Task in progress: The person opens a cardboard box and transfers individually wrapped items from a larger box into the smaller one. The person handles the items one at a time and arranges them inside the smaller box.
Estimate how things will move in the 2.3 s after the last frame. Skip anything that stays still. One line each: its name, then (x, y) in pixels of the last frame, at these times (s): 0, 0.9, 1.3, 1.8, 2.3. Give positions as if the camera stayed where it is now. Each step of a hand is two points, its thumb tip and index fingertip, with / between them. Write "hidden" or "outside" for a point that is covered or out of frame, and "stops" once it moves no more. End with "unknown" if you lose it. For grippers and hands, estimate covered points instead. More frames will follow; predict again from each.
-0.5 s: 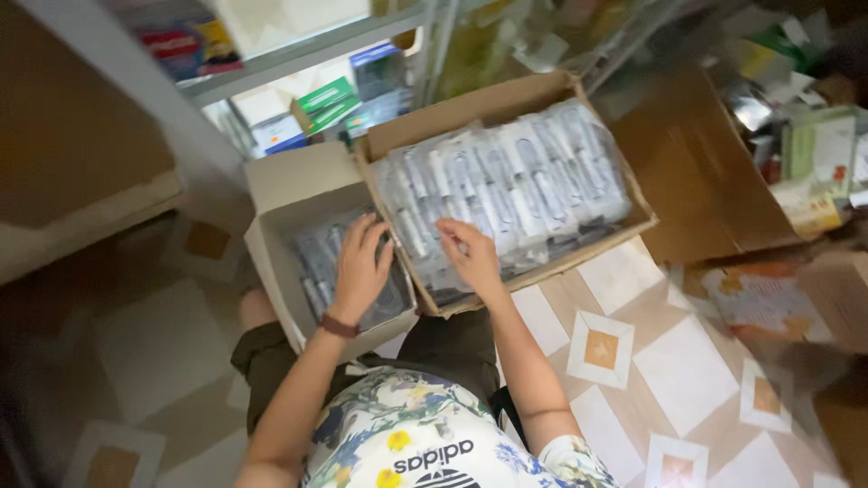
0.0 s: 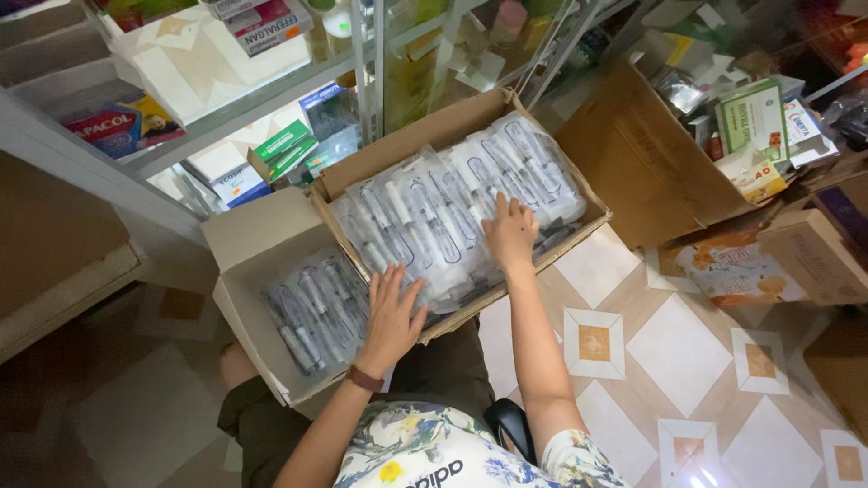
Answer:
syringe in clear wrapper: (486, 187) (409, 225) (311, 223) (345, 301) (350, 299)
left hand: (425, 308)/(421, 280) (395, 264)/(385, 238) (316, 260)/(309, 232) (326, 312)/(323, 300) (339, 346)/(346, 338)
right hand: (486, 224)/(500, 192) (419, 264)/(412, 243) (407, 270)/(403, 254) stops

